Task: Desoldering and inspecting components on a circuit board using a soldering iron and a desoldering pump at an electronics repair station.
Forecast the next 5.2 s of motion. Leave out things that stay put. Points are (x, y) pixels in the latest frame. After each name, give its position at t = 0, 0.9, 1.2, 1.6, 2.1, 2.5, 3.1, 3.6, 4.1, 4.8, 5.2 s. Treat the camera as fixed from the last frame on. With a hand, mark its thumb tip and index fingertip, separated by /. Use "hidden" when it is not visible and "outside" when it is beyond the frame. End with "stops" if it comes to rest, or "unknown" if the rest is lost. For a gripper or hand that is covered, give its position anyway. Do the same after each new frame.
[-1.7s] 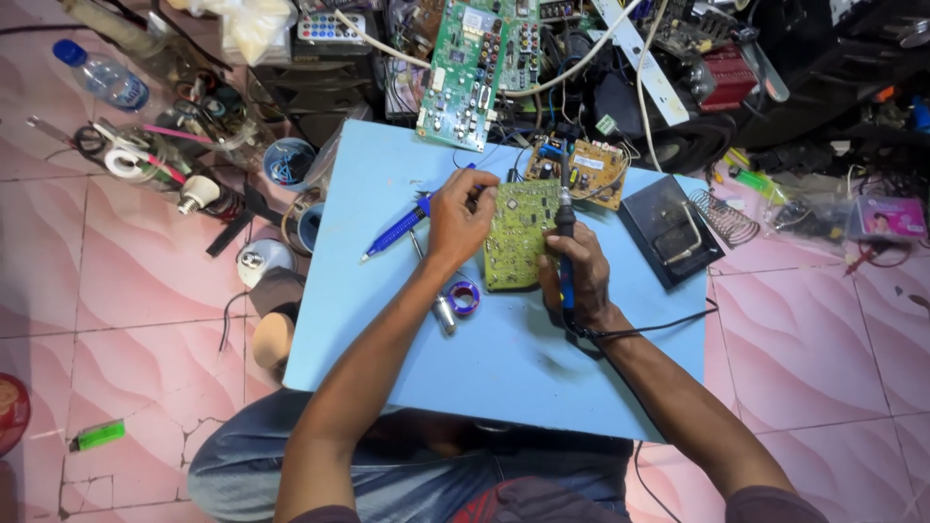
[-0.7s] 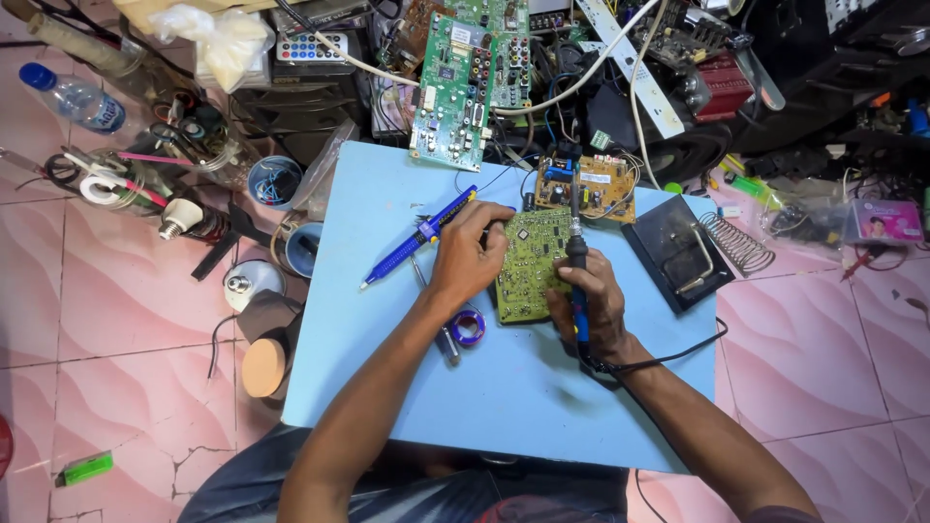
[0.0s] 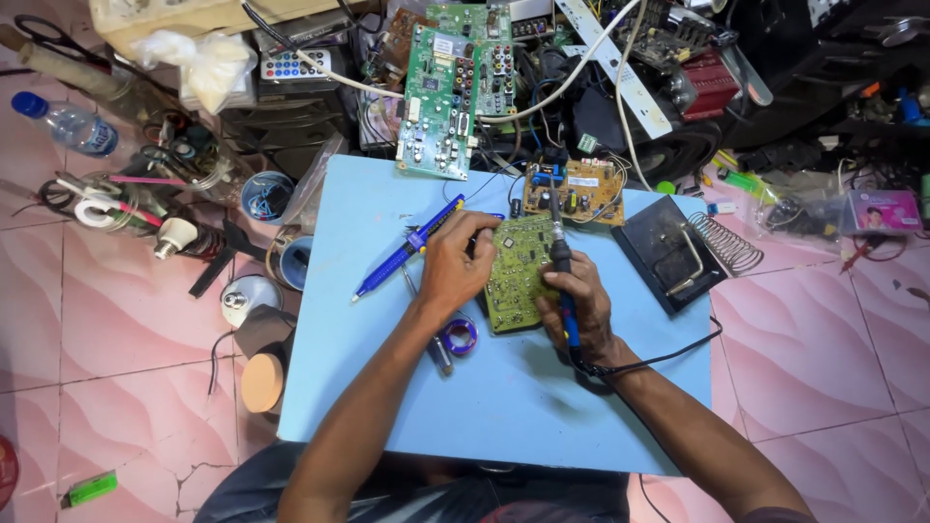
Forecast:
right hand: (537, 298)/(545, 277) (531, 299)/(537, 277) (530, 298)/(536, 276) (537, 300)/(543, 278) (540, 299)/(546, 275) (541, 297)/(550, 275) (523, 316)/(548, 273) (527, 321)/(554, 285) (527, 326)/(562, 295) (535, 331)/(567, 294) (537, 331)/(569, 293)

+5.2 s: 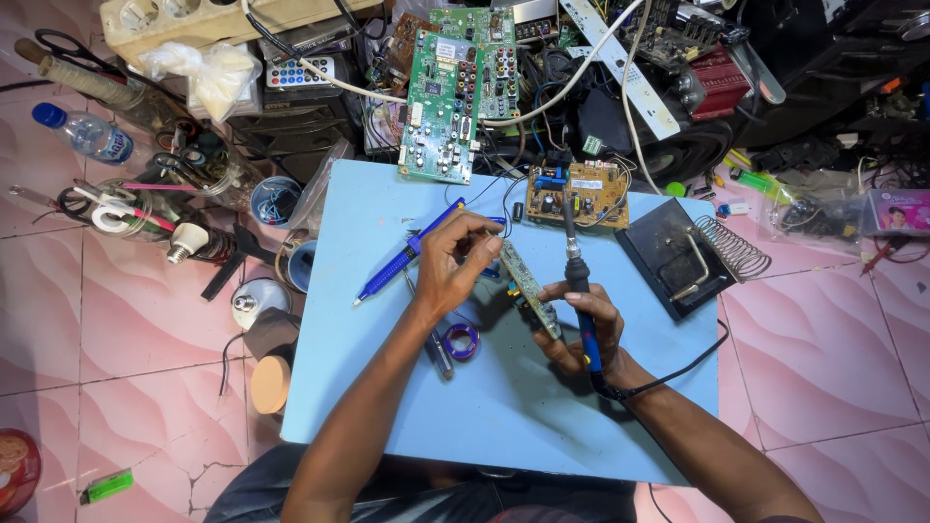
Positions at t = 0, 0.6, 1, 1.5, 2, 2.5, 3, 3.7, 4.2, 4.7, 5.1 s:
blue-handled soldering iron: (578, 285) (586, 284) (599, 281) (601, 280) (601, 280) (596, 282) (577, 285) (558, 290) (544, 294) (563, 279) (569, 272)
right hand: (537, 337)/(570, 299) (548, 330)/(581, 295) (561, 317)/(594, 289) (562, 316)/(596, 289) (569, 324)/(597, 292) (559, 332)/(591, 295) (533, 346)/(575, 300) (511, 354)/(549, 302) (504, 351)/(535, 309) (515, 338)/(550, 289) (523, 325)/(556, 280)

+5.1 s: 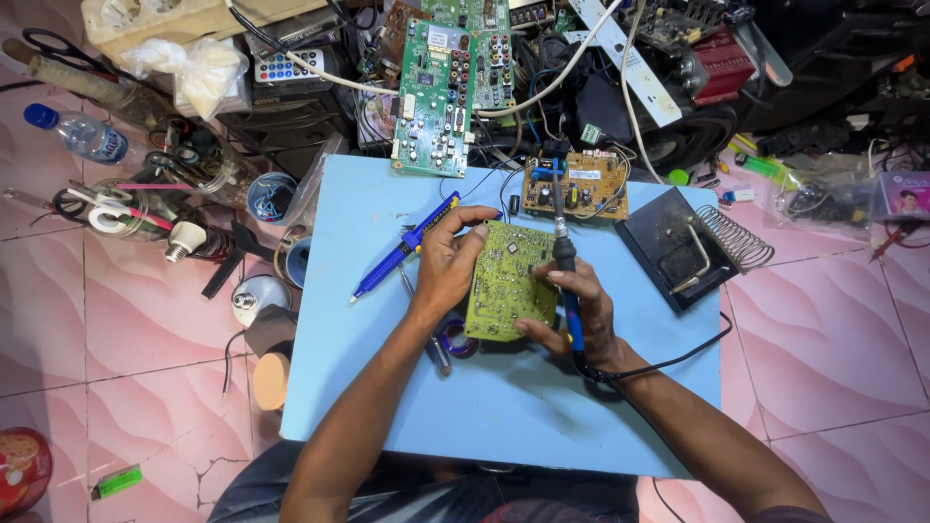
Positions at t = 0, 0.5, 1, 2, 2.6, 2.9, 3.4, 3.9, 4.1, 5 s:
green and brown circuit board: (513, 282) (516, 281) (518, 276) (533, 274) (542, 264) (540, 263) (532, 261) (529, 260) (519, 257) (518, 249)
blue-handled soldering iron: (565, 266) (570, 256) (563, 257) (596, 256) (605, 243) stops
left hand: (482, 229)/(494, 211) (483, 230)/(495, 213) (476, 227)/(488, 211) (502, 235)/(493, 221) (526, 334)/(509, 266) (521, 306)/(504, 268) (506, 287)/(498, 259) (498, 269)/(493, 248) (489, 258)/(484, 240) (472, 230)/(472, 235)
right hand: (519, 320)/(552, 275) (516, 309)/(554, 265) (513, 330)/(554, 265) (539, 323)/(585, 261) (555, 305)/(594, 246) (552, 305)/(593, 248) (559, 294)/(593, 250) (554, 295)/(590, 249) (563, 286)/(594, 246) (560, 275)/(599, 246)

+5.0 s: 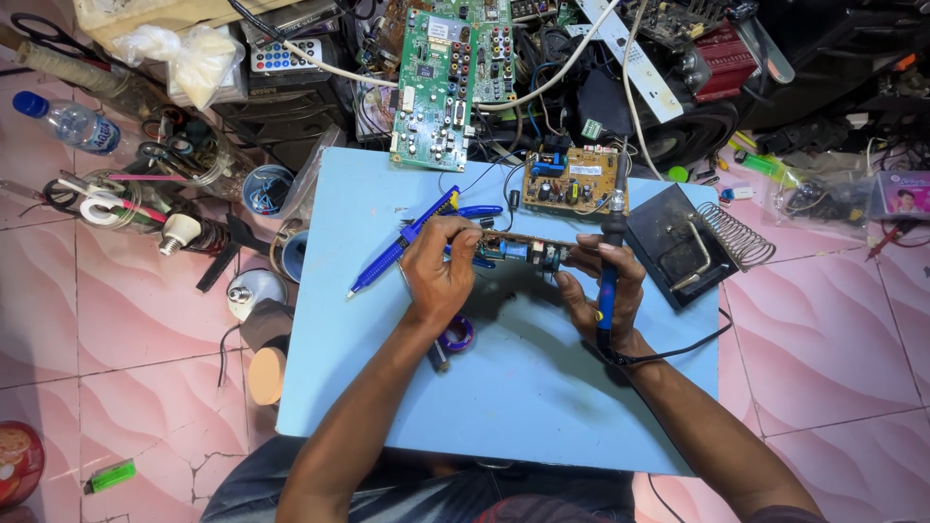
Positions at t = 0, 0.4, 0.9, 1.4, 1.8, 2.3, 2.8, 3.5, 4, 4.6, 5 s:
left hand: (475, 229)/(474, 233) (473, 230)/(474, 235) (473, 229)/(472, 234) (475, 226)/(474, 232) (471, 229)/(474, 234) (474, 228)/(474, 227) (475, 229)/(469, 227) (480, 238)/(479, 224) (492, 242)/(483, 213) (500, 240)/(487, 217) (504, 243)/(493, 203)

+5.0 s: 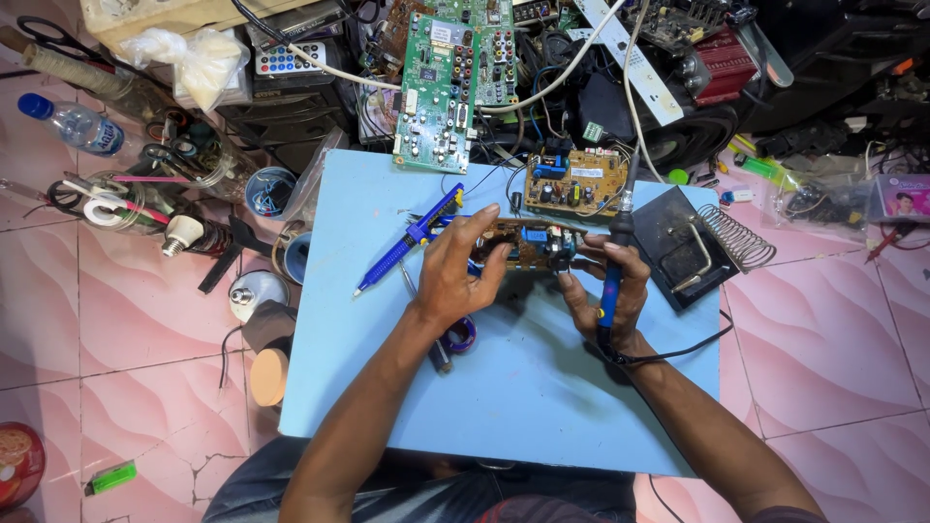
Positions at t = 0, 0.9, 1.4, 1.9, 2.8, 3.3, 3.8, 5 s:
green and brown circuit board: (527, 244) (525, 259) (524, 267) (525, 271) (540, 277) stops
blue-handled soldering iron: (618, 241) (619, 241) (620, 242) (627, 239) (657, 255) (656, 251) stops
left hand: (509, 242)/(499, 203) (489, 235)/(493, 191) (482, 233)/(495, 191) (489, 235)/(493, 202) (525, 255)/(515, 213) (522, 260)/(512, 212) (513, 271)/(509, 213) (500, 258)/(507, 209)
right hand: (564, 276)/(609, 247) (577, 271)/(610, 245) (578, 274)/(610, 247) (583, 273)/(621, 243) (596, 294)/(651, 268) (598, 293)/(650, 265) (607, 272)/(643, 251) (596, 286)/(646, 260)

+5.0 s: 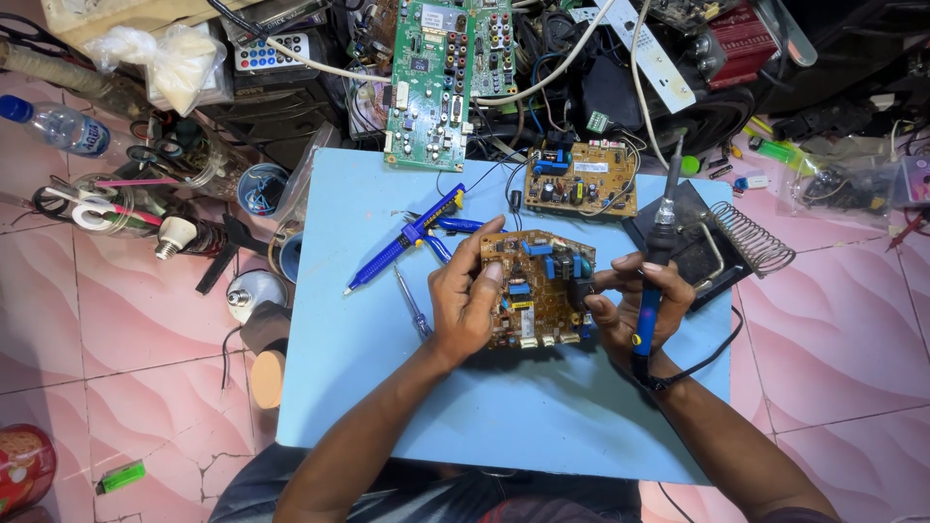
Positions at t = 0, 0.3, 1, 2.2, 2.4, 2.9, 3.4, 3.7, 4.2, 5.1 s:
green and brown circuit board: (535, 291) (531, 288) (532, 294) (523, 276) (519, 290) (477, 336) (453, 329) (434, 330) (426, 328) (426, 310)
blue-handled soldering iron: (657, 256) (652, 257) (652, 259) (638, 262) (651, 256) (630, 258) (624, 263) (619, 262) (616, 264) (610, 271)
left hand: (493, 274)/(500, 222) (489, 264)/(506, 233) (478, 246)/(505, 223) (500, 244)/(510, 210) (523, 264)/(519, 241) (483, 281)/(502, 281) (454, 288)/(467, 281) (425, 278)/(453, 266) (417, 264)/(444, 263) (424, 248)/(449, 244)
right hand: (597, 297)/(650, 270) (591, 299)/(644, 269) (589, 306)/(645, 272) (576, 306)/(632, 274) (586, 308)/(638, 273) (583, 297)/(618, 267) (582, 304)/(613, 275) (579, 306)/(607, 277) (577, 313)/(604, 282) (576, 317)/(599, 287)

